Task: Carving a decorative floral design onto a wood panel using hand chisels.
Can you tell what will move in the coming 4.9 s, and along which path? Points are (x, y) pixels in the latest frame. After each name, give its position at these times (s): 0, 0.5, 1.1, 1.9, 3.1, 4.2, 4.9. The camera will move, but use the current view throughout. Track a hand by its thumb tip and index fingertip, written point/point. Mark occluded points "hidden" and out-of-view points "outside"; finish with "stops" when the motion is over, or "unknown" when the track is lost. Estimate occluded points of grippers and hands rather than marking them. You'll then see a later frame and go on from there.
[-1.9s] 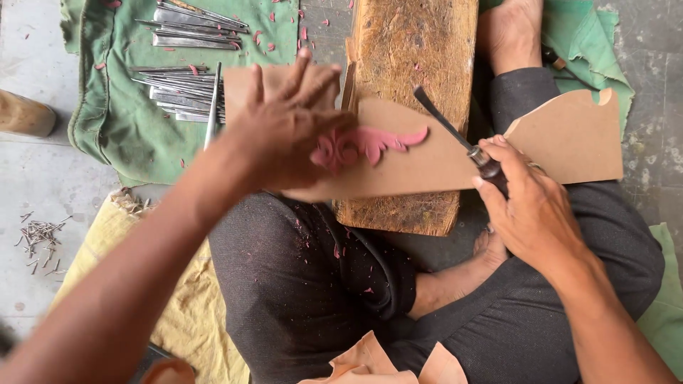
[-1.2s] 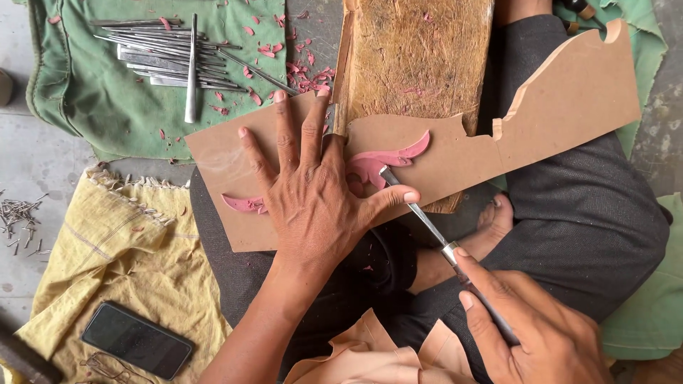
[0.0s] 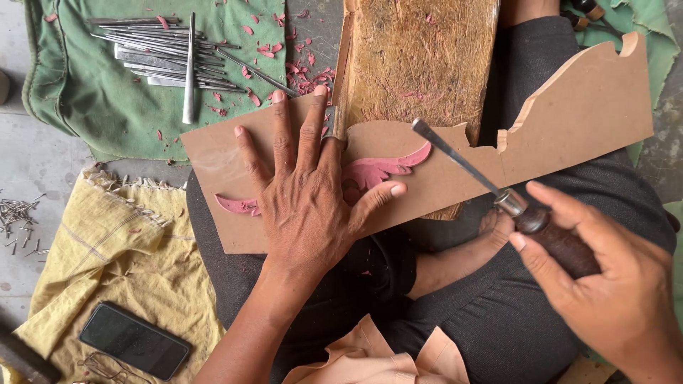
brown wood panel with pink floral carving: (429, 171) (428, 169) (384, 137) (377, 146) (374, 143) (374, 143) (381, 142)
carving chisel with dark wooden handle: (502, 196) (515, 168) (504, 110) (589, 168) hidden hidden hidden
dark iron pincers: hidden hidden hidden hidden outside (416, 248) (500, 205)
left hand: (402, 188)/(332, 135) (344, 145)/(330, 134) (322, 62)/(319, 40) outside outside (346, 206)/(367, 191) (282, 120)/(253, 107)
right hand: (522, 235)/(537, 187) (532, 206)/(546, 167) (517, 153)/(528, 121) (600, 174)/(589, 185) (553, 135)/(595, 60) (422, 283)/(413, 284) (601, 219)/(561, 245)

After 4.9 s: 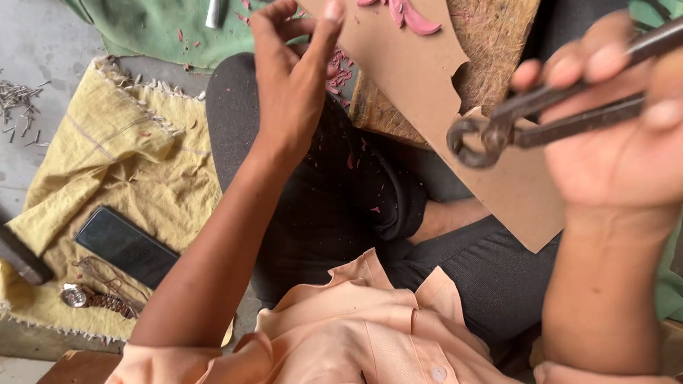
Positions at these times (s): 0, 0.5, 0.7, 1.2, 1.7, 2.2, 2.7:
brown wood panel with pink floral carving: (422, 69) (423, 76) (426, 74) (429, 69) stops
dark iron pincers: (566, 112) outside outside outside outside outside outside
left hand: (328, 17)/(294, 5) (362, 24)/(349, 23) (364, 25)/(350, 27) (370, 19)/(352, 11) (369, 21)/(350, 8) (371, 18)/(355, 4) (366, 20)/(353, 14)

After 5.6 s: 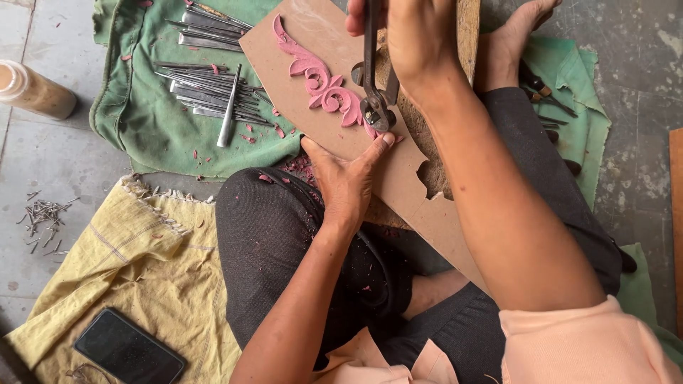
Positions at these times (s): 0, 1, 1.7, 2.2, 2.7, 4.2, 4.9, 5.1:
brown wood panel with pink floral carving: (390, 160) (386, 163) (386, 164) (376, 163) (356, 167) (377, 190) (388, 193) (386, 192)
dark iron pincers: hidden (382, 73) (386, 71) (669, 127) (649, 287) hidden hidden hidden
left hand: (389, 136)/(331, 124) (379, 136)/(348, 115) (379, 135)/(348, 116) (364, 134)/(338, 115) (351, 152)/(337, 135) (360, 196)/(335, 220) (393, 204)/(301, 117) (392, 203)/(312, 116)

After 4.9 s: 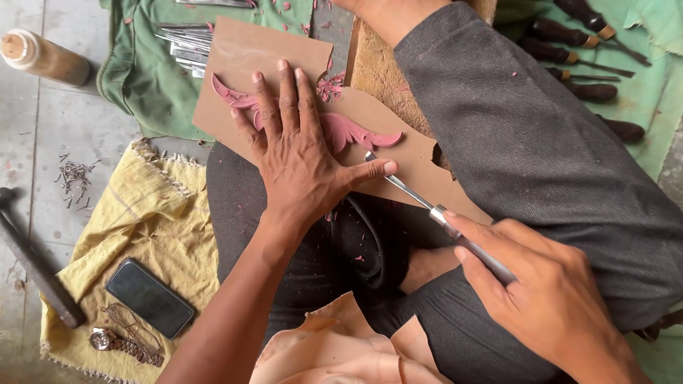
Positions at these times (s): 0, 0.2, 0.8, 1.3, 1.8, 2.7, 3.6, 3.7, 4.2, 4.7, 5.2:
carving chisel with dark wooden handle: (438, 215) (440, 209) (441, 204) (435, 210) (440, 212) (439, 207) (424, 205) (421, 203) (430, 218) (425, 222) (422, 217)
left hand: (397, 172)/(295, 75) (395, 171)/(308, 74) (397, 167)/(297, 76) (393, 165)/(302, 76) (396, 175)/(303, 77) (397, 175)/(302, 79) (388, 168)/(308, 83) (383, 162)/(309, 83) (395, 177)/(307, 81) (393, 172)/(310, 81) (387, 165)/(312, 82)
right hand: (466, 253)/(455, 211) (465, 249)/(456, 207) (474, 252)/(456, 206) (468, 261)/(451, 218) (468, 259)/(454, 214) (472, 257)/(455, 213) (452, 255)/(437, 210) (451, 254)/(437, 212) (466, 275)/(450, 231) (456, 281)/(438, 227) (452, 271)/(436, 221)

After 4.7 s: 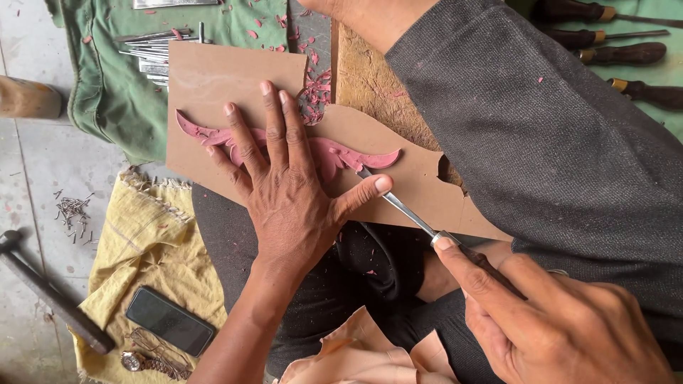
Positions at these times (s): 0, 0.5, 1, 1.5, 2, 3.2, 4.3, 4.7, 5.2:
carving chisel with dark wooden handle: (438, 238) (434, 232) (442, 235) (441, 233) (436, 233) (400, 202) (431, 214) (420, 210) (396, 193)
left hand: (393, 188)/(283, 98) (386, 180)/(286, 99) (395, 187)/(283, 98) (391, 186)/(280, 99) (388, 182)/(284, 98) (355, 157)/(283, 97) (365, 162)/(278, 96) (364, 160)/(280, 95) (333, 148)/(279, 96)
right hand: (481, 303)/(453, 245) (475, 290)/(450, 236) (485, 301)/(459, 246) (482, 296)/(454, 240) (475, 299)/(448, 240) (438, 260)/(412, 209) (458, 261)/(438, 209) (451, 259)/(426, 201) (432, 236)/(408, 187)

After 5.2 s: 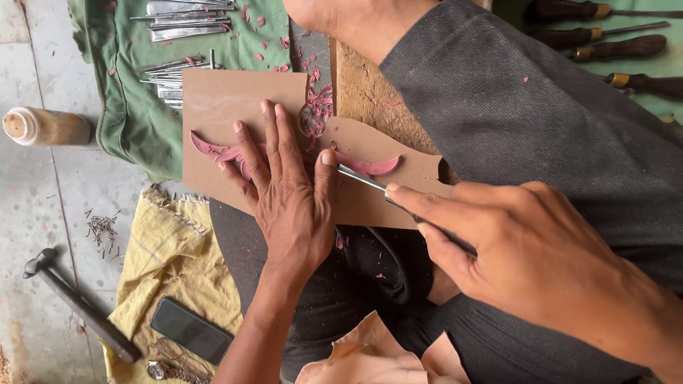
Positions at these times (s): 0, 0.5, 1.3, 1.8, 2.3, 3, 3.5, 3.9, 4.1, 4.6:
brown wood panel with pink floral carving: (396, 181) (392, 183) (380, 193) (387, 193) (388, 190) (387, 187) (397, 188) (362, 194) (357, 190) (361, 197)
carving chisel with dark wooden handle: (391, 193) (471, 207) (454, 205) (455, 214) (449, 214) (476, 169) (667, 210) outside (679, 212) outside
left hand: (331, 156)/(278, 111) (322, 151)/(273, 110) (397, 186)/(263, 120) (398, 192)/(271, 120) (391, 190)/(272, 119) (389, 186)/(276, 114) (353, 161)/(277, 118) (340, 170)/(250, 122) (336, 166)/(251, 121) (341, 171)/(260, 124)
right hand: (427, 232)/(401, 186) (504, 238)/(488, 195) (498, 233)/(466, 197) (503, 247)/(469, 219) (493, 254)/(464, 227) (493, 223)/(473, 179) outside outside (663, 232)/outside (598, 189)/(591, 169)

